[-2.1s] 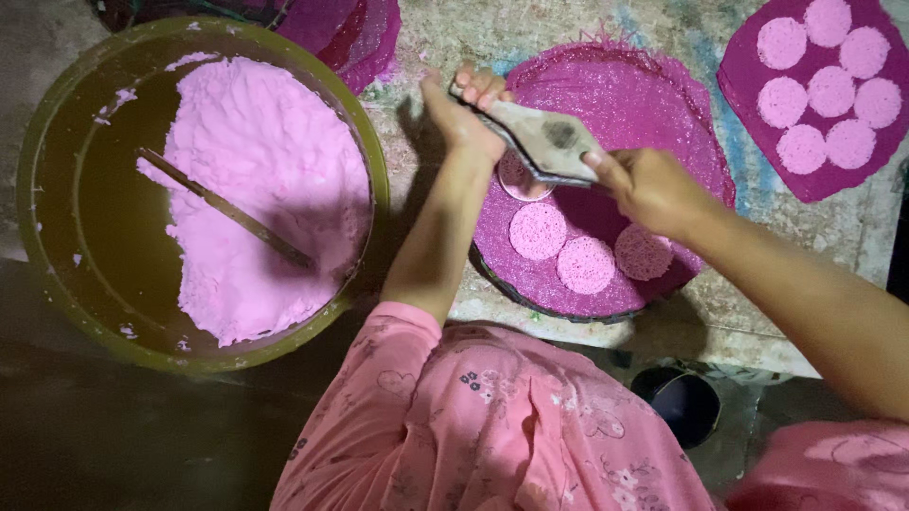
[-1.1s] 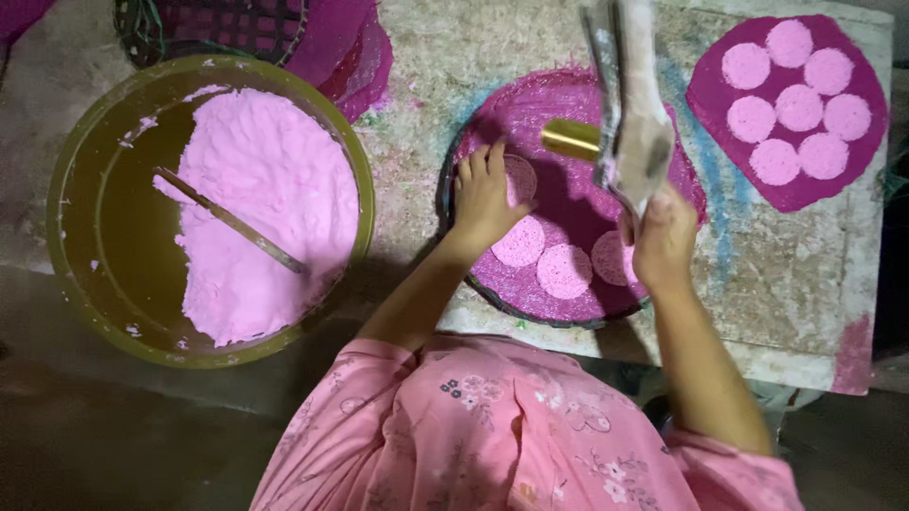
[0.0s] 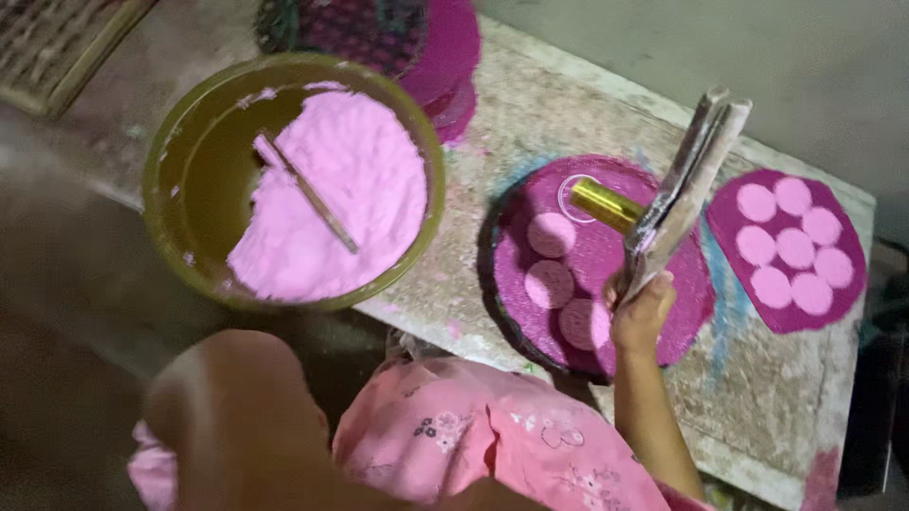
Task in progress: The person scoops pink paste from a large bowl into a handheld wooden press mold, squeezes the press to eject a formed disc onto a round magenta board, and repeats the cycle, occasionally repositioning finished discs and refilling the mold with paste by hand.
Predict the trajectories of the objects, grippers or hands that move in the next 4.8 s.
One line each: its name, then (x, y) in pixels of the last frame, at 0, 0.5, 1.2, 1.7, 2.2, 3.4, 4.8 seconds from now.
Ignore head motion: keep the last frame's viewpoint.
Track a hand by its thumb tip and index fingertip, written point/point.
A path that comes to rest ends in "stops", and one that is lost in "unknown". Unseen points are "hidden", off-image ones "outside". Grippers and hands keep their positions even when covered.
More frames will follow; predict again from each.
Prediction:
hand press with brass barrel: (653, 234) (451, 158) (256, 352) (189, 220) (198, 194) (207, 166) (282, 186)
long narrow knife: (308, 193) (308, 193) (308, 193) (308, 193) (308, 159) (375, 156) hidden
left hand: outside outside (261, 327)/(288, 315) (159, 248)/(207, 230) (222, 238)/(221, 228) (235, 213)/(237, 195) (296, 204)/(263, 140)
right hand: (673, 278)/(621, 280) (477, 198)/(451, 197) (269, 328)/(286, 303) (351, 194)/(346, 174) (336, 182)/(346, 171) (387, 161)/(371, 147) (322, 195)/(311, 185)

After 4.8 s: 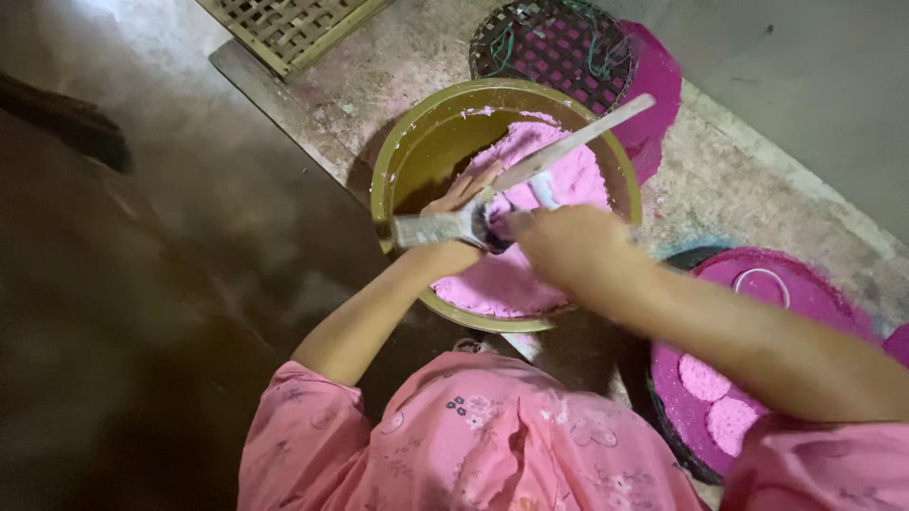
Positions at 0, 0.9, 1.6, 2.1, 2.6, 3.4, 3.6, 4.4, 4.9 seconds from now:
hand press with brass barrel: (490, 213) (429, 161) (386, 157) (391, 161) (464, 210) (479, 220) (432, 178) (426, 143) (586, 263)
long narrow knife: hidden (506, 207) (500, 233) (500, 272) (563, 226) (534, 204) (524, 196) (487, 219) (455, 250)
left hand: (495, 233)/(492, 167) (441, 179)/(419, 142) (419, 171)/(398, 150) (418, 166)/(366, 128) (470, 216)/(456, 153) (486, 240)/(481, 186) (455, 204)/(442, 166) (437, 160)/(407, 115) (539, 313)/(558, 300)
right hand: (544, 239)/(531, 225) (548, 254)/(530, 218) (531, 250)/(516, 233) (503, 288)/(501, 269) (596, 238)/(585, 235) (523, 250)/(519, 233) (561, 231)/(557, 209) (500, 246)/(486, 216) (703, 242)/(646, 170)

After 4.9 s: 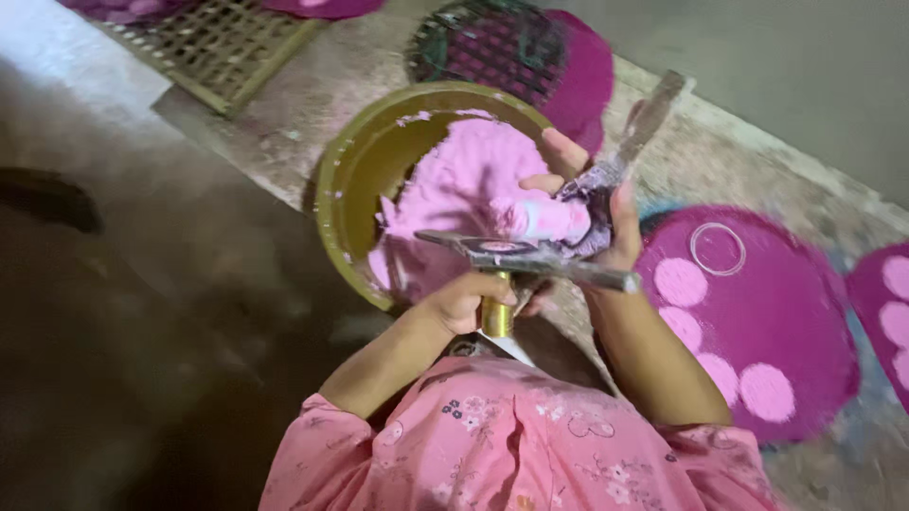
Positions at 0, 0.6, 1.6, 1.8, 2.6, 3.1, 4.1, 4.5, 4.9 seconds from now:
hand press with brass barrel: (537, 238) (662, 413) (890, 497) (855, 462) (777, 396) (770, 339) (724, 289) (721, 306) (725, 295)
thin white ring mold: (717, 248) (717, 248) (679, 292) (665, 316) (680, 323) (680, 314) stops
long narrow knife: (418, 250) (388, 290) stops
round tray with magenta mats: (741, 324) (741, 324) (732, 341) (723, 321) stops
left hand: (506, 296)/(523, 280) (620, 420)/(646, 373) (634, 307)/(617, 281) (627, 356)/(606, 294) (682, 306)/(693, 256) (688, 245)/(720, 219) (651, 187)/(675, 196) (651, 209)/(672, 208) (657, 194)/(678, 197)
right hand: (629, 195)/(573, 139) (693, 452)/(737, 402) outside/(822, 500) outside/(805, 473) (803, 491)/(734, 434) (843, 391)/(781, 412) (762, 330)/(742, 352) (763, 333)/(742, 379) (755, 331)/(741, 363)

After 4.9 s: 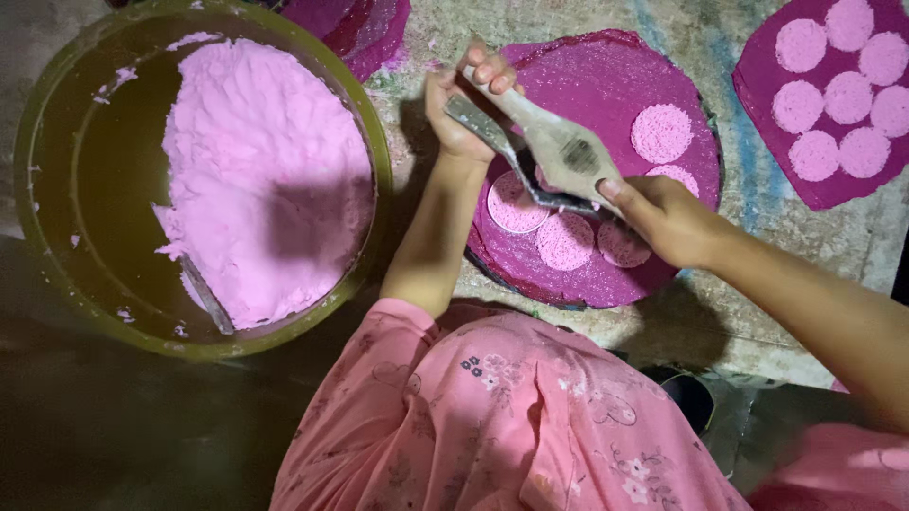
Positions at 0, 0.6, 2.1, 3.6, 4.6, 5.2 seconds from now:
hand press with brass barrel: (561, 159) (690, 199) (625, 181) (622, 150) (790, 267) (521, 388)
thin white ring mold: (517, 202) (520, 206) (597, 204) (597, 204) (587, 165) (535, 113)
left hand: (446, 59)/(467, 55) (512, 235)/(515, 152) (511, 63)/(541, 92) (523, 37)/(554, 59) (587, 208)/(575, 124) (497, 417)/(553, 313)
right hand: (601, 187)/(605, 217) (722, 256)/(673, 225) (664, 202)/(672, 254) (655, 176)/(661, 189) (801, 328)/(735, 306) (589, 411)/(613, 338)

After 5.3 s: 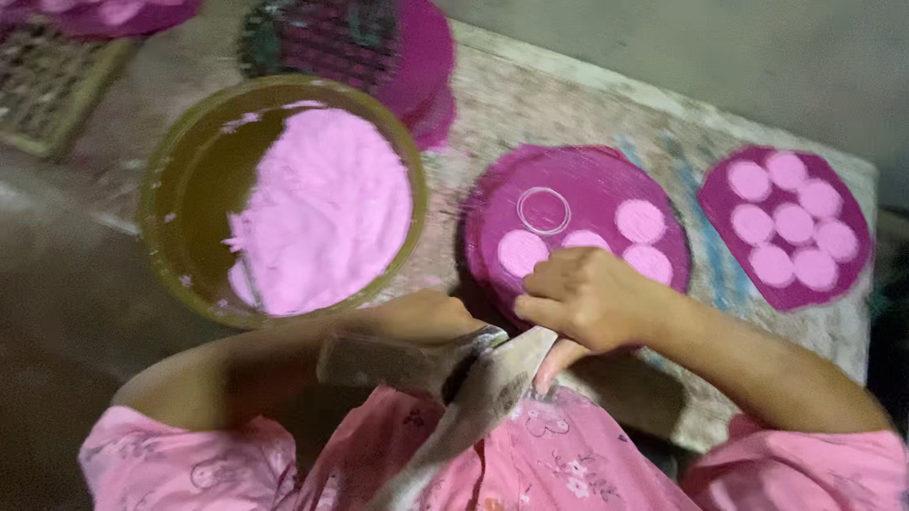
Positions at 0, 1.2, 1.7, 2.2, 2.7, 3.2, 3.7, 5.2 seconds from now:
hand press with brass barrel: (490, 376) (184, 210) (187, 218) (183, 215) (279, 210) (238, 195) (232, 178) (259, 198)
long narrow knife: (250, 280) (269, 266) (297, 259) (328, 252) (314, 187) (212, 168) (303, 193) hidden
left hand: (456, 393)/(505, 326) (221, 227)/(213, 216) (226, 227)/(217, 214) (228, 225)/(212, 214) (293, 231)/(256, 175) (272, 213)/(221, 174) (266, 198)/(196, 146) (266, 229)/(233, 171)
right hand: (542, 392)/(546, 324) (259, 264)/(265, 244) (256, 202)/(261, 195) (347, 259)/(345, 251) (359, 193)/(359, 183) (320, 203)/(287, 173) (340, 213)/(326, 189) (249, 217)/(242, 207)

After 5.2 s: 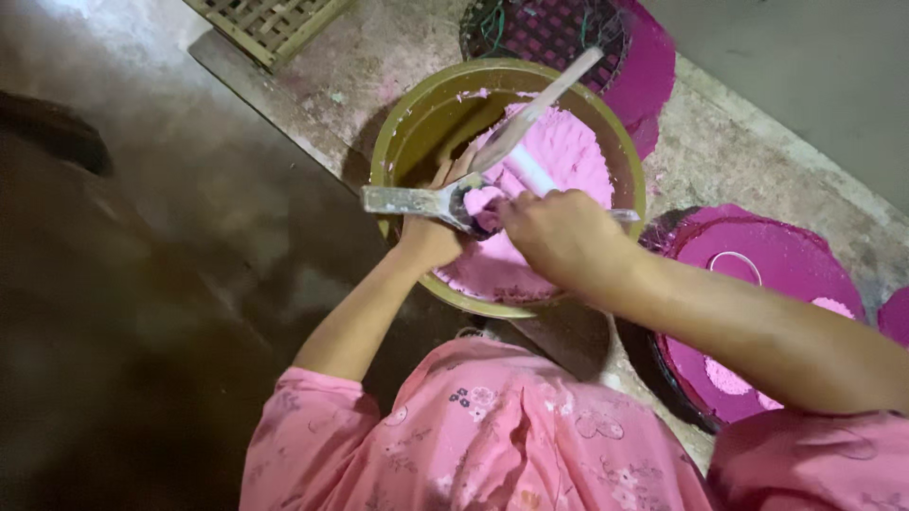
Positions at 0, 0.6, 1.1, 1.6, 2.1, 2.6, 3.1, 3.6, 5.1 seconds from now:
hand press with brass barrel: (483, 189) (469, 185) (426, 149) (411, 112) (624, 246) (703, 393) (826, 408) outside (823, 413)
thin white ring mold: (734, 274) (734, 274) (734, 274) (734, 274) (734, 274) (734, 274) (734, 274) (717, 310) (747, 383)
long narrow knife: hidden hidden (477, 204) (492, 233) (507, 237) (523, 241) stops
round tray with magenta mats: (757, 319) (757, 319) (757, 319) (757, 319) (757, 319) (757, 319) (757, 319) (743, 348) (821, 369)
left hand: (475, 220)/(471, 154) (470, 212)/(457, 139) (444, 170)/(423, 124) (427, 145)/(413, 115) (552, 288)/(592, 269) (678, 405)/(677, 368) (765, 392)/(799, 370) (662, 288)/(659, 262) (747, 287)/(776, 284)
right hand: (527, 221)/(517, 207) (510, 210)/(505, 199) (511, 235)/(489, 197) (516, 248)/(505, 228) (769, 177)/(677, 155) (775, 445)/(815, 426) outside/(798, 438) outside/(857, 480) (883, 462)/(793, 478)

